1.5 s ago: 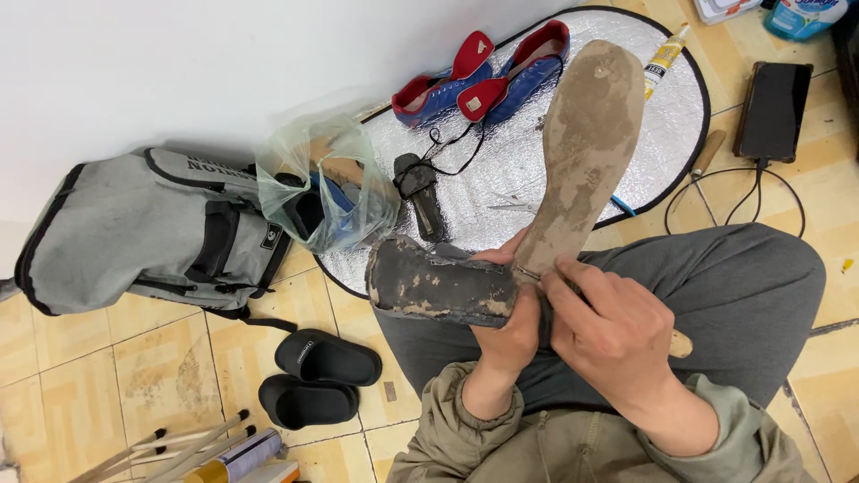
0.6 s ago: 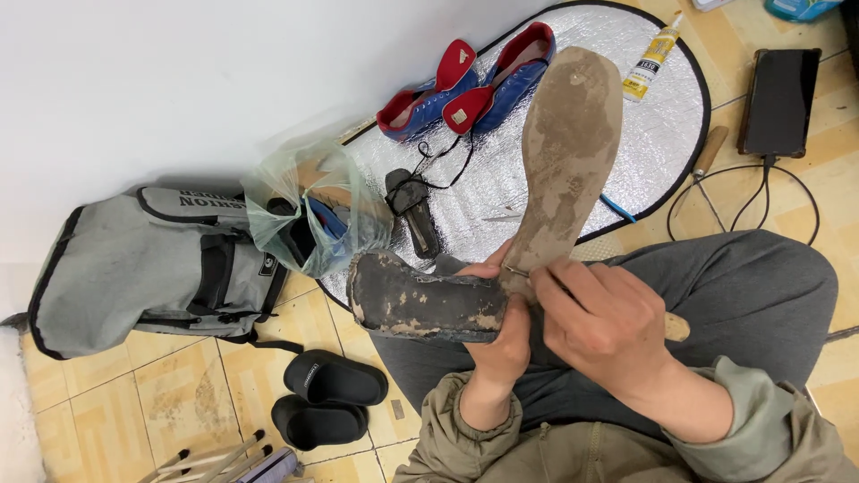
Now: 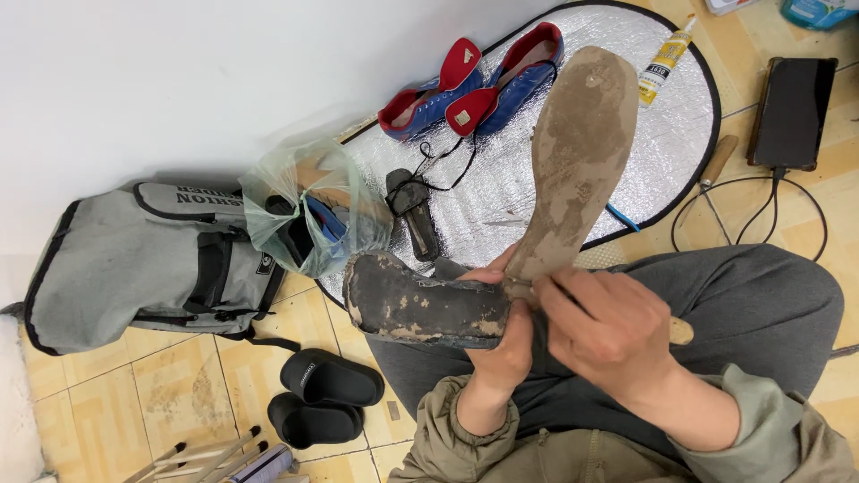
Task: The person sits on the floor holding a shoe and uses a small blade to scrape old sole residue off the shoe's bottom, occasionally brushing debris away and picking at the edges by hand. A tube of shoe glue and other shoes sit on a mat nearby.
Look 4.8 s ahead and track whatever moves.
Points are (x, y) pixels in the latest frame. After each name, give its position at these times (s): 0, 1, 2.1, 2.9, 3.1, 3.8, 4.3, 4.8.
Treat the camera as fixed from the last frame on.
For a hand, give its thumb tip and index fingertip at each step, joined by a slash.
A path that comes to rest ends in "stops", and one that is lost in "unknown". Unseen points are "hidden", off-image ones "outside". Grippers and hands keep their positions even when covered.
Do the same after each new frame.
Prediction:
wooden-handled scraping blade: (678, 330) (672, 326) (661, 332) (660, 327) (661, 330) (666, 328) (659, 330) (666, 334)
right hand: (555, 298)/(541, 281) (566, 281)/(531, 278) (548, 298)/(525, 289) (553, 281)/(527, 284) (553, 282)/(527, 286) (562, 274)/(533, 275) (558, 280)/(522, 282) (559, 276)/(530, 283)

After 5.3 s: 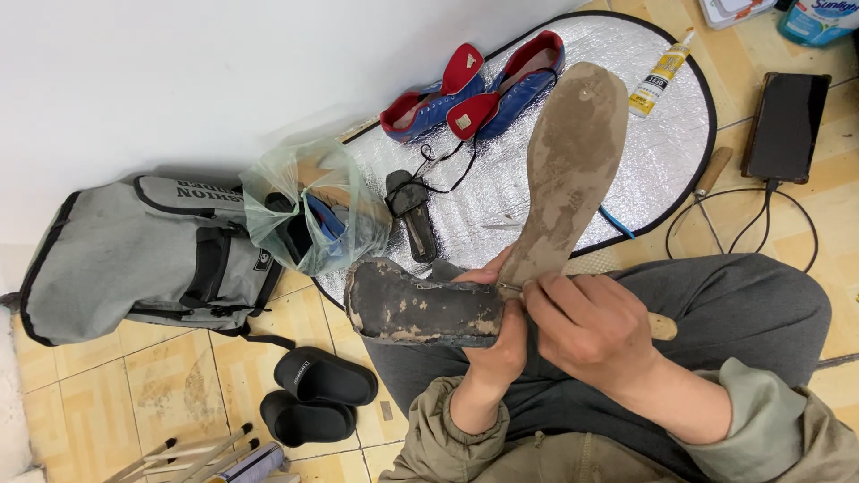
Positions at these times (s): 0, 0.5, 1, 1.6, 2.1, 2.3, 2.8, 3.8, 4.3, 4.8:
wooden-handled scraping blade: (659, 326) (668, 309) (675, 293) (676, 286) (670, 291) (671, 293) (668, 294) (672, 293) (672, 296) (664, 309)
left hand: (517, 310)/(496, 276) (520, 306)/(500, 275) (529, 298)/(507, 270) (515, 307)/(503, 270) (532, 298)/(505, 277) (527, 291)/(517, 277) (522, 304)/(503, 276) (517, 311)/(502, 277) (518, 308)/(506, 269) (537, 303)/(500, 286)
right hand: (549, 295)/(524, 287) (557, 288)/(525, 291) (561, 276)/(539, 288) (556, 283)/(538, 295) (548, 284)/(530, 296) (554, 287)/(535, 298) (548, 295)/(532, 300) (553, 288)/(532, 291) (553, 291)/(541, 302) (555, 280)/(528, 287)

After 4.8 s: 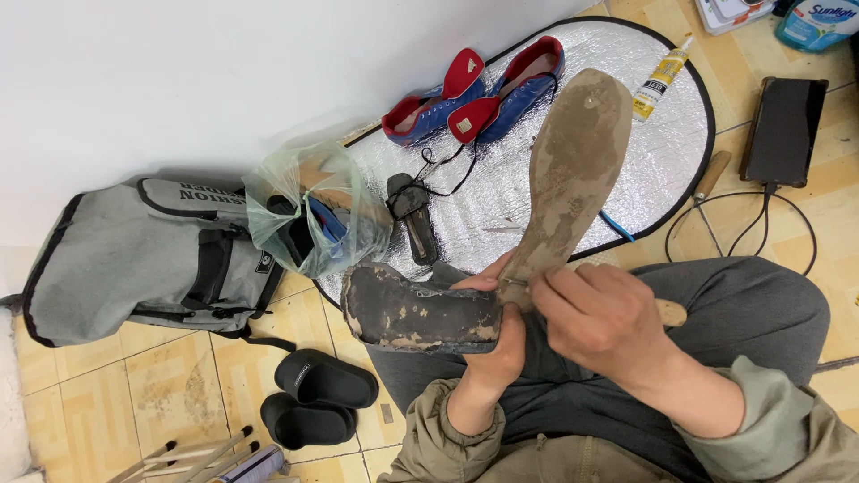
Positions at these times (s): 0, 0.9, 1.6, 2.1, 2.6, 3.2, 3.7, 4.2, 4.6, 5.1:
black shoe with peeled tan sole: (552, 236) (536, 242) (523, 231) (519, 212) (521, 194) (531, 194) (532, 199) stops
wooden-handled scraping blade: (668, 313) (683, 305) (659, 288) (627, 258) (623, 219) (632, 208) (629, 214) (627, 213) (621, 220) (618, 222)
left hand: (539, 305)/(502, 287) (524, 295)/(514, 273) (516, 277)/(490, 256) (504, 255)/(491, 230) (512, 237)/(498, 219) (506, 250)/(492, 222) (508, 254)/(494, 225) stops
right hand: (558, 282)/(531, 288) (581, 253)/(561, 263) (559, 245)/(548, 267) (544, 227)/(535, 243) (549, 213)/(532, 223) (563, 194)/(544, 198) (556, 199)/(539, 206) (558, 196)/(543, 202) (548, 208)/(531, 217) (550, 205)/(531, 214)

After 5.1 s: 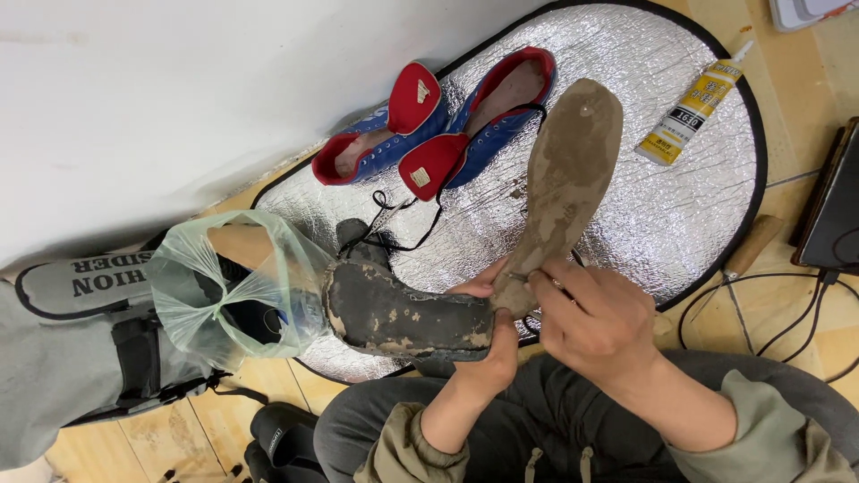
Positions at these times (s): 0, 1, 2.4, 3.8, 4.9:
wooden-handled scraping blade: (660, 323) (638, 338) (612, 296) (631, 299) (681, 296)
left hand: (509, 320)/(490, 293) (505, 323)/(490, 297) (504, 313)/(485, 282) (505, 296)/(516, 284) (507, 299)/(486, 286)
right hand: (560, 278)/(533, 282) (554, 280)/(533, 291) (538, 296)/(520, 292) (545, 288)/(523, 284) (565, 237)/(568, 247)

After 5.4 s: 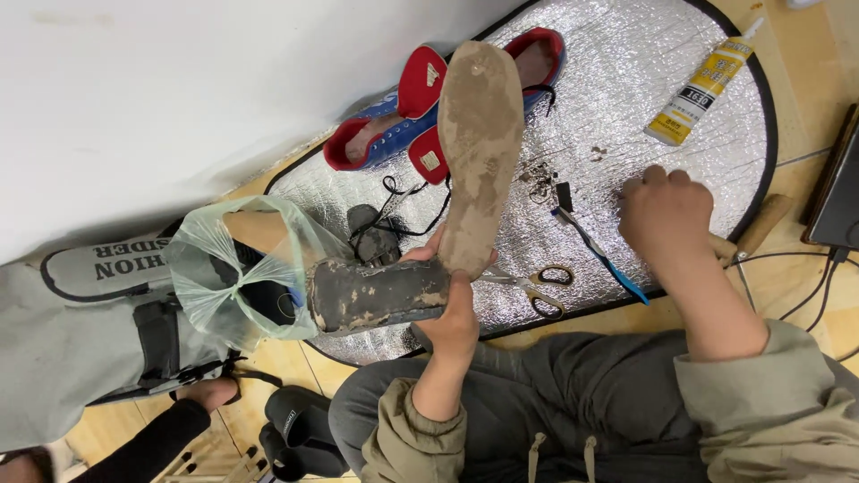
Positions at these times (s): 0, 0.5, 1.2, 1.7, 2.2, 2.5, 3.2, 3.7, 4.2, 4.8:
black shoe with peeled tan sole: (472, 212) (478, 220) (478, 217) (479, 214) (488, 227) (490, 230) (500, 224) (513, 222) (494, 224) (503, 221)
wooden-handled scraping blade: (721, 248) (660, 272) (673, 241) stops
blue and white toothbrush: (599, 254) (599, 254) (555, 259) (564, 245) (502, 262) (516, 236) (570, 191) (498, 251) (493, 274) (557, 199)
left hand: (465, 274)/(434, 251) (475, 275)/(446, 259) (468, 269)/(445, 251) (473, 278)/(440, 257) (477, 281)/(451, 252) (494, 277)/(473, 249) (500, 261)/(474, 248) (502, 269)/(476, 254) (488, 270)/(450, 262) (493, 274)/(465, 257)
right hand: (634, 202)/(641, 197) (596, 257)/(605, 249) (572, 273)/(582, 260) (599, 248)/(588, 241) (572, 259)/(560, 245) (559, 239)/(554, 229) (600, 205)/(590, 197) (554, 253)/(545, 256) (552, 272)/(538, 275) (597, 208)/(591, 207)

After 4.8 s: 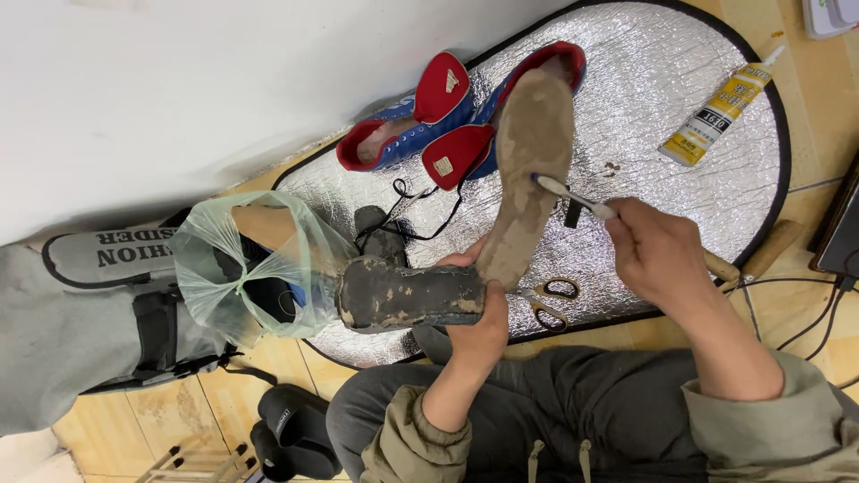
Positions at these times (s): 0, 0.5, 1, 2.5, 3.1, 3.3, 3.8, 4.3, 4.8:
black shoe with peeled tan sole: (518, 225) (538, 229) (531, 225) (512, 224) (510, 212) (511, 214) (517, 227) (543, 237) (551, 236)
wooden-handled scraping blade: (715, 264) (715, 264) (715, 264) (715, 264) (715, 264) (715, 264) (657, 210) (551, 268) (532, 267)
blue and white toothbrush: (597, 208) (571, 244) (561, 260) (614, 191) (606, 247) (620, 274) stops
left hand: (505, 278)/(478, 260) (523, 282)/(498, 257) (518, 282)/(490, 262) (501, 277)/(477, 267) (489, 279)/(465, 253) (488, 281)/(462, 255) (491, 297)/(467, 272) (505, 307)/(485, 285) (512, 309)/(492, 287)
right hand: (612, 217)/(606, 215) (585, 245)/(575, 247) (571, 258)/(564, 263) (619, 199)/(606, 203) (606, 256)/(608, 258) (628, 233)/(643, 233) (673, 225)/(670, 212) (577, 271)/(571, 272) (565, 279)/(555, 291)

